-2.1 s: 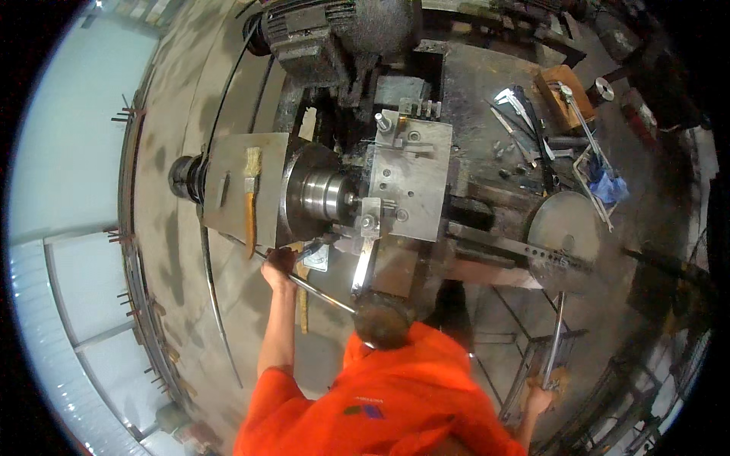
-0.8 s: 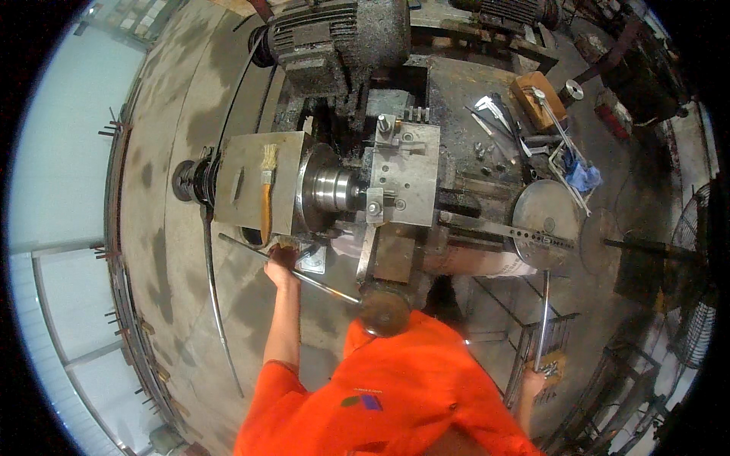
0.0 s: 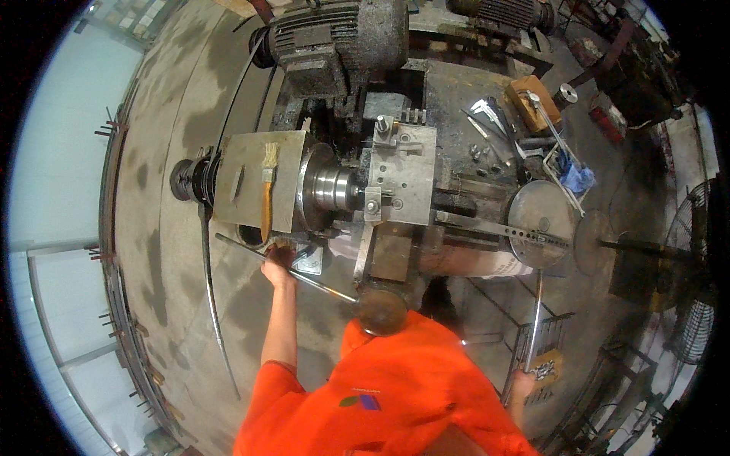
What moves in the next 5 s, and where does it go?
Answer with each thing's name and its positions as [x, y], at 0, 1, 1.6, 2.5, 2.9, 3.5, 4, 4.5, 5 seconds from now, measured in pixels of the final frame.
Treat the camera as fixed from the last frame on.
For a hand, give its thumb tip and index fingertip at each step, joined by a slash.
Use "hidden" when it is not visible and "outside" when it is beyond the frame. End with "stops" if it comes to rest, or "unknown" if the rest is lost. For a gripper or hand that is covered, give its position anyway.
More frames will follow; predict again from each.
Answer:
small metal fitting: [355, 189] [355, 189] [355, 189] [355, 189] hidden hidden hidden [395, 186] [510, 178]
steel feed lever on a round disc: [535, 323] [544, 317] [599, 273] [608, 280] stops
long curved steel lever: [210, 291] [210, 291] [210, 291] [210, 291] [210, 291] [210, 291] [222, 287] [229, 302] [237, 323]
steel lathe tool slide plate: [401, 174] [402, 174] [417, 173] stops
left hand: [275, 246]/[276, 245] [274, 246]/[278, 245] [267, 258]/[275, 255] [314, 264]/[309, 260] [320, 258]/[315, 258] [297, 263]/[292, 266] [225, 342]/[229, 344] [250, 340]/[245, 340] [483, 181]/[480, 173]
right hand: [520, 371]/[523, 377] [533, 367]/[537, 372] [601, 290]/[616, 278] [538, 342]/[540, 335] [545, 331]/[548, 322] [484, 235]/[477, 213] [364, 198]/[362, 193] [391, 194]/[391, 187] [510, 209]/[511, 198]

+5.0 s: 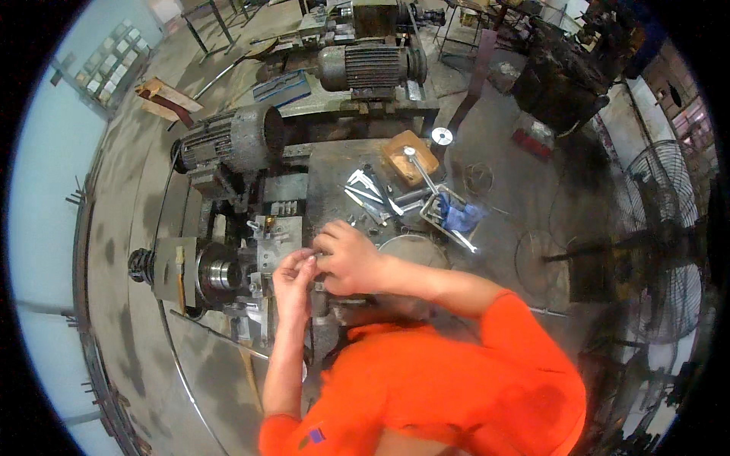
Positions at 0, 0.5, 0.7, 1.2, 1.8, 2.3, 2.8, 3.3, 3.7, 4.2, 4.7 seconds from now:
dial caliper: [416, 162] [414, 154] [410, 156] [419, 149] [377, 254] [354, 284] [346, 300] [337, 305] [334, 316] stops
small metal fitting: [313, 256] [320, 253] [310, 260] [306, 261] [304, 281] [293, 294] [290, 318] [292, 318] [298, 309] stops
left hand: [309, 259]/[311, 252] [308, 256]/[315, 247] [298, 264]/[306, 255] [298, 263]/[310, 255] [297, 278]/[312, 272] [286, 289]/[301, 284] [284, 315]/[296, 311] [288, 317]/[298, 310] [292, 307]/[302, 300] stops
right hand: [329, 278]/[328, 269] [412, 167]/[414, 161] [406, 163]/[411, 163] [427, 169]/[416, 151] [410, 282]/[380, 268] [379, 310]/[357, 301] [383, 323]/[351, 316] [372, 324]/[343, 319] [372, 332]/[336, 329] stops

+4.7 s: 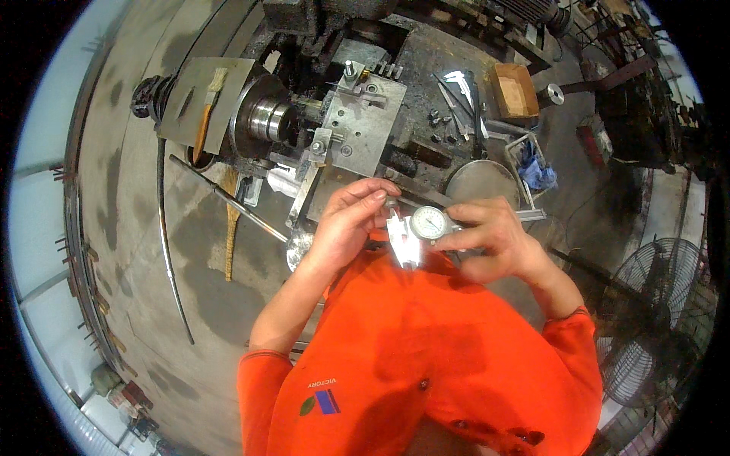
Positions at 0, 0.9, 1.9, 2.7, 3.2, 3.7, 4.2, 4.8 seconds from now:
dial caliper: [440, 222] [448, 220] [450, 219] [455, 216] [459, 210] [461, 207] stops
small metal fitting: [390, 202] [396, 200] [399, 194] [407, 190] [412, 183] [414, 184] [415, 183] [421, 186]
left hand: [378, 194]/[393, 190] [388, 192]/[402, 184] [395, 196]/[403, 180] [400, 188]/[411, 179] [409, 185]/[414, 172] [409, 183]/[418, 169] [411, 182]/[419, 169] [416, 184]/[426, 173]
right hand: [467, 262]/[438, 244] [470, 255]/[453, 243] [467, 253]/[453, 241] [469, 248]/[458, 235] [474, 242]/[463, 229] [474, 236]/[467, 226] [478, 235]/[469, 226] [481, 239]/[471, 228]

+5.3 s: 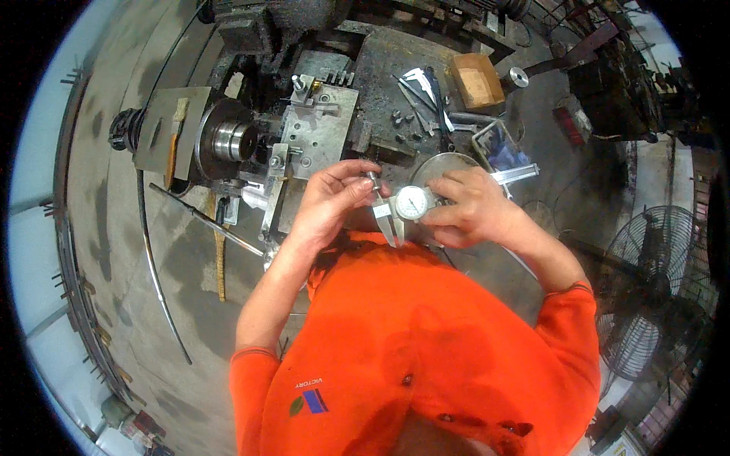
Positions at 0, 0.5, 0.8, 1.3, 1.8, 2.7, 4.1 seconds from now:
left hand: [371, 182]/[378, 168] [368, 181]/[378, 166] [367, 179]/[378, 164] [365, 173]/[378, 160] [371, 176]/[379, 165] [376, 175]/[385, 164] [359, 162]/[376, 162]

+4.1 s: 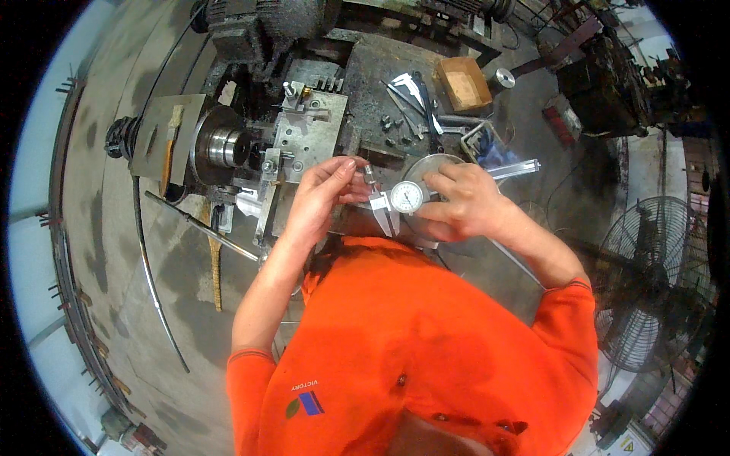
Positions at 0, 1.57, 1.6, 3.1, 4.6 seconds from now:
dial caliper: [417, 196] [454, 210] [457, 203] [503, 154] [498, 156]
small metal fitting: [368, 174] [392, 168] [394, 164] [457, 84] [469, 105]
left hand: [349, 163]/[366, 163] [391, 156]/[397, 165] [391, 153]/[399, 162] [457, 89]/[456, 84] [426, 116]/[426, 110]
right hand: [434, 222]/[427, 210] [473, 235]/[456, 230] [477, 229]/[460, 223] [494, 185]/[489, 172] [488, 187]/[485, 172]

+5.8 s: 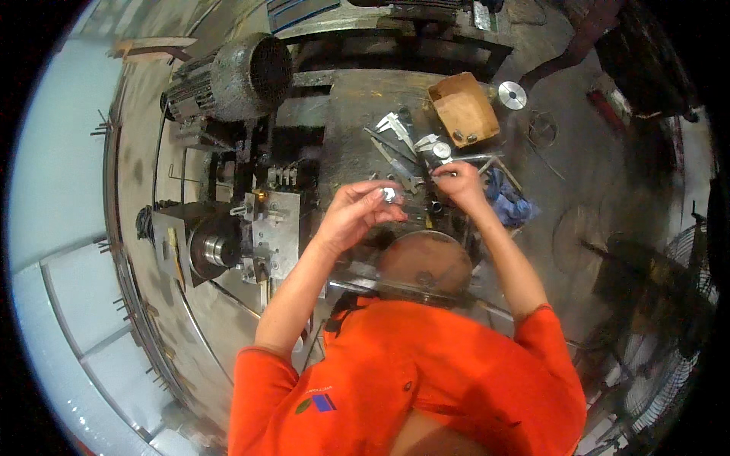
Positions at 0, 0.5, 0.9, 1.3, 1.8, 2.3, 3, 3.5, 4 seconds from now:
dial caliper: [444, 156] [478, 123] [464, 123] [467, 124] [469, 126] [475, 132] stops
small metal fitting: [389, 195] [365, 179] hidden hidden hidden hidden hidden hidden hidden
left hand: [379, 192]/[396, 187] [368, 185]/[363, 176] [370, 178]/[362, 172] [373, 174]/[364, 169] [371, 178]/[366, 168] [373, 180]/[368, 168] [373, 186]/[374, 175] [335, 227]/[338, 202] [233, 305]/[231, 292]
right hand: [442, 182]/[439, 173] [472, 145]/[471, 138] [465, 141]/[469, 136] [473, 148]/[473, 137] [482, 152]/[480, 137] [521, 187]/[522, 163] [541, 322]/[552, 302] [511, 362]/[522, 343] [418, 222]/[411, 207]

